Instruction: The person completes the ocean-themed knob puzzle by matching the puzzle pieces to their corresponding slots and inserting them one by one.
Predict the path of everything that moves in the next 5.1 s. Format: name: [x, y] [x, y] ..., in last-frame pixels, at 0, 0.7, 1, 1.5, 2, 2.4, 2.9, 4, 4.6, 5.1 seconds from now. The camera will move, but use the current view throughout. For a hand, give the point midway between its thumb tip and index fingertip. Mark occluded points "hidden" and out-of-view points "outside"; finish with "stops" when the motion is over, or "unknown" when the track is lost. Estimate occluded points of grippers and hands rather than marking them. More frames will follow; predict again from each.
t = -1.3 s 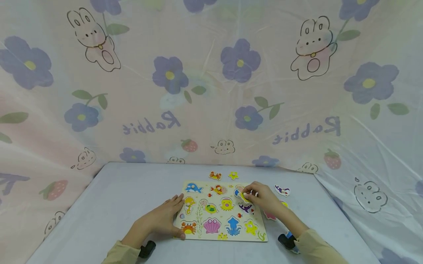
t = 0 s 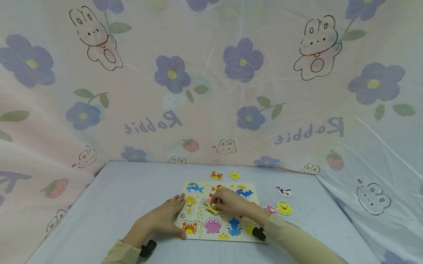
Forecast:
yellow jellyfish puzzle piece: [285, 208] [285, 208] [285, 208] [285, 208] [285, 208] [285, 208] [285, 208] [284, 208] [282, 206] [270, 203]
right hand: [213, 208] [209, 210] [209, 208] [213, 196] [232, 190] [256, 190] [281, 200] [285, 209] [285, 206] [271, 203]

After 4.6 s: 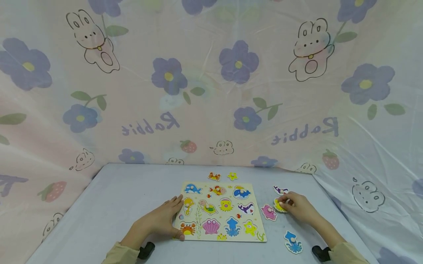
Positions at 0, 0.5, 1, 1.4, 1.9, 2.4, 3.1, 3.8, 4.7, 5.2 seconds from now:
yellow jellyfish puzzle piece: [280, 205] [267, 202] [252, 200] [242, 203] [233, 205] [226, 206] stops
right hand: [282, 205] [269, 202] [252, 201] [242, 202] [233, 205] [228, 206] [226, 206] [226, 206] [227, 201] [246, 190]

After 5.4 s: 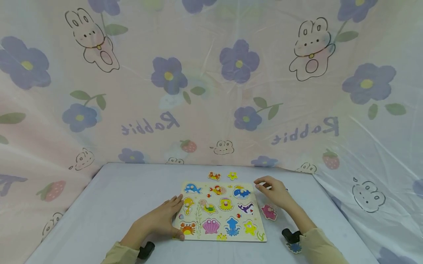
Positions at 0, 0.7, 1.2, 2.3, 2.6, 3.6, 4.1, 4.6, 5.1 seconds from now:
purple and white whale puzzle piece: [281, 190] [281, 190] [280, 190] [278, 189] [273, 188] [247, 207] stops
right hand: [258, 186] [287, 186] [285, 191] [281, 191] [276, 191] [253, 207] [250, 212] stops

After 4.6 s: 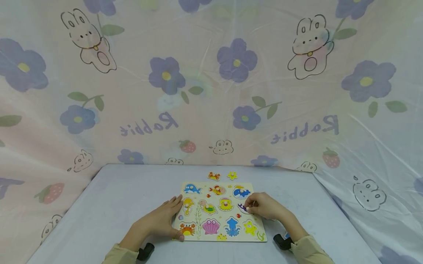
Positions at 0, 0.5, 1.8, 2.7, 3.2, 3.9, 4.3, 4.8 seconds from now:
orange crab puzzle piece: [214, 176] [214, 176] [214, 176] [213, 176] [213, 176] [212, 178] [205, 188] [192, 215]
right hand: [249, 212] [249, 212] [225, 174] [213, 177] [214, 177] [212, 178] [206, 190] [193, 217]

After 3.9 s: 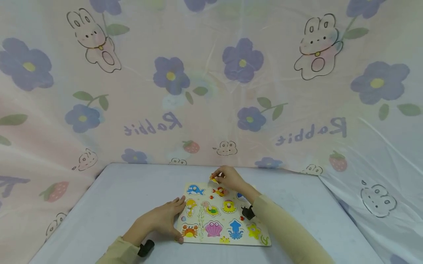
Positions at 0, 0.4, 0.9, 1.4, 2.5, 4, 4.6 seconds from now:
orange crab puzzle piece: [215, 180] [208, 189] [194, 217] [190, 231] stops
right hand: [215, 179] [209, 191] [195, 218] [190, 233] [189, 234] [272, 204] [275, 215]

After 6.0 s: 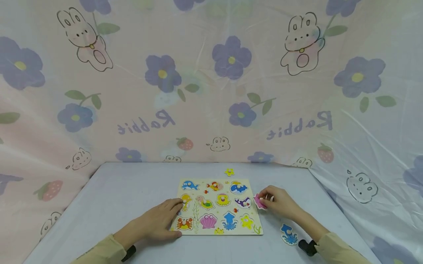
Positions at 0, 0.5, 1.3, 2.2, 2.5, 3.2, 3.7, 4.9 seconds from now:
pink shell puzzle piece: [261, 202] [236, 204] [212, 217] [207, 222] stops
right hand: [261, 201] [238, 204] [212, 218] [206, 224] [206, 224] [214, 207] [238, 195] [285, 234]

